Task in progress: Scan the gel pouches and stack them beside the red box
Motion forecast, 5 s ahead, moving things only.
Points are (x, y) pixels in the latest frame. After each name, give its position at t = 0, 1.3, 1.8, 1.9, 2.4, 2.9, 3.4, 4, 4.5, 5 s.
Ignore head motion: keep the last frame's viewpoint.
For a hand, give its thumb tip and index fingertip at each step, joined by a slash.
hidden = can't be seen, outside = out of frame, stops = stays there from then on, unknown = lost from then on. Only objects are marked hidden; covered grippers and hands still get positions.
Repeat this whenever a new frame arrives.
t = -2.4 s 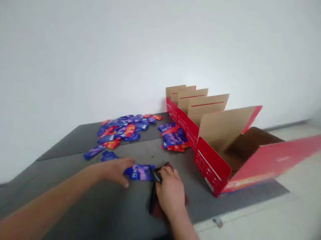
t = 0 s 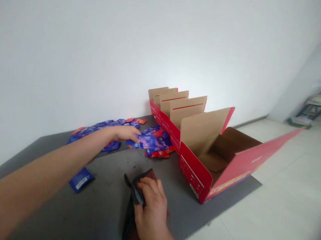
blue gel pouch: (144, 142) (158, 144) stops
blue gel pouch: hidden (56, 170) (56, 165) (59, 165) (39, 177) (94, 195) (80, 234) (70, 239) (71, 237) (73, 236)
black and maroon handheld scanner: (139, 203) hidden (139, 195) (140, 195) (138, 202) (137, 205) (137, 206) (136, 205) (102, 229) (102, 231)
left hand: (142, 144)/(141, 144) (61, 176)/(59, 172) (52, 174)/(58, 173) (51, 173)/(61, 168) (33, 181)/(36, 182) (87, 205)/(101, 196) outside/(87, 216) outside/(71, 225) outside/(71, 226) outside/(73, 221)

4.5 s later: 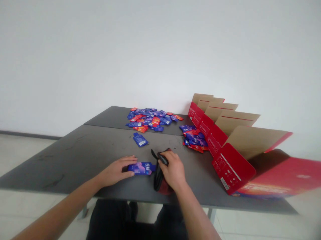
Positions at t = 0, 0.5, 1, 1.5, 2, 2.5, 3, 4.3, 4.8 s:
blue gel pouch: (141, 168) (141, 169) (139, 168) (131, 169) (129, 170) (126, 171) (129, 170) (138, 167) (140, 166)
black and maroon handheld scanner: (162, 171) (158, 174) (154, 172) (142, 175) (138, 176) (139, 177) (140, 177) (151, 171) (172, 172)
right hand: (161, 160)/(159, 156) (155, 163)/(153, 162) (152, 162)/(151, 161) (142, 165)/(141, 162) (138, 166)/(137, 164) (139, 167)/(137, 166) (141, 166)/(139, 166) (151, 159)/(150, 159) (174, 161)/(172, 161)

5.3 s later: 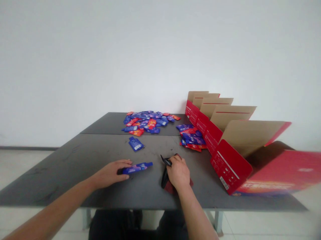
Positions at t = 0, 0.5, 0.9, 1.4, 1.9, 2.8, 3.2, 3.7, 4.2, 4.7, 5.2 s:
blue gel pouch: (135, 169) (139, 164) (137, 165) (136, 167) (137, 169) (138, 169) (138, 169) (138, 169) (142, 168) (142, 170) (139, 170)
black and maroon handheld scanner: (169, 173) (168, 174) (151, 166) (150, 167) (152, 180) (148, 182) (148, 182) (147, 186) (157, 169) (156, 170) (151, 172)
left hand: (129, 176)/(133, 167) (134, 159)/(132, 162) (130, 168)/(133, 165) (130, 173)/(133, 164) (131, 177)/(133, 166) (124, 183)/(133, 169) (132, 184)/(136, 164) (134, 178)/(136, 164) stops
right hand: (171, 164)/(169, 164) (166, 164)/(164, 163) (142, 161)/(141, 159) (142, 160)/(138, 152) (146, 167)/(147, 166) (146, 169)/(147, 168) (145, 167)/(147, 169) (145, 169)/(147, 168) (154, 162)/(153, 161) (151, 159)/(150, 160) (147, 160)/(147, 159)

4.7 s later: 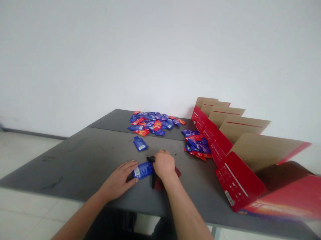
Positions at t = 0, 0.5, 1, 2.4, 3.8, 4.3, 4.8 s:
blue gel pouch: (144, 171) (141, 171) (133, 173) (134, 172) (145, 168) (145, 167) hidden
black and maroon handheld scanner: (159, 173) (153, 174) (143, 181) (144, 179) (172, 183) (171, 187) (172, 189)
right hand: (155, 161)/(153, 162) (150, 161)/(150, 161) (140, 168)/(141, 167) (141, 167)/(142, 166) (173, 171)/(172, 170) (174, 177)/(172, 175) (174, 178)/(172, 175)

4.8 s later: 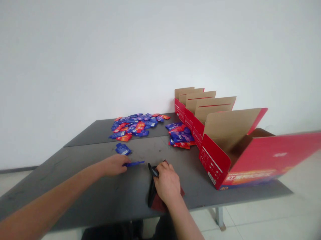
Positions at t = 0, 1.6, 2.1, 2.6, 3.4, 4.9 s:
blue gel pouch: (123, 149) (123, 149) (123, 149) (124, 147) (125, 143) (132, 178)
black and maroon handheld scanner: (157, 187) (157, 180) (157, 181) (157, 182) (156, 182) (150, 185)
right hand: (158, 175)/(156, 173) (158, 183)/(152, 176) (159, 175)/(153, 173) (158, 174)/(154, 173) (157, 174)/(153, 173) (150, 173)/(148, 172)

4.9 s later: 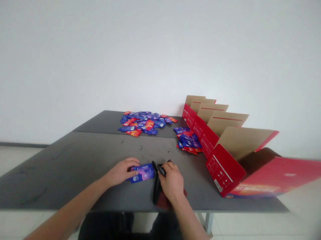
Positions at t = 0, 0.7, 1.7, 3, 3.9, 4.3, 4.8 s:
blue gel pouch: (141, 173) (138, 175) (142, 172) (146, 170) (141, 172) (147, 166) (142, 177)
black and maroon handheld scanner: (161, 183) (150, 179) (157, 173) (163, 169) (152, 175) (161, 164) (159, 185)
left hand: (139, 171)/(141, 168) (137, 176)/(139, 169) (137, 177)/(140, 168) (136, 177)/(140, 168) (135, 177)/(140, 168) (136, 177)/(140, 168) (136, 175)/(135, 176)
right hand: (162, 171)/(160, 170) (152, 170)/(150, 170) (155, 165)/(154, 165) (158, 161)/(157, 163) (150, 162)/(149, 163) (159, 156)/(160, 157) (159, 171)/(159, 171)

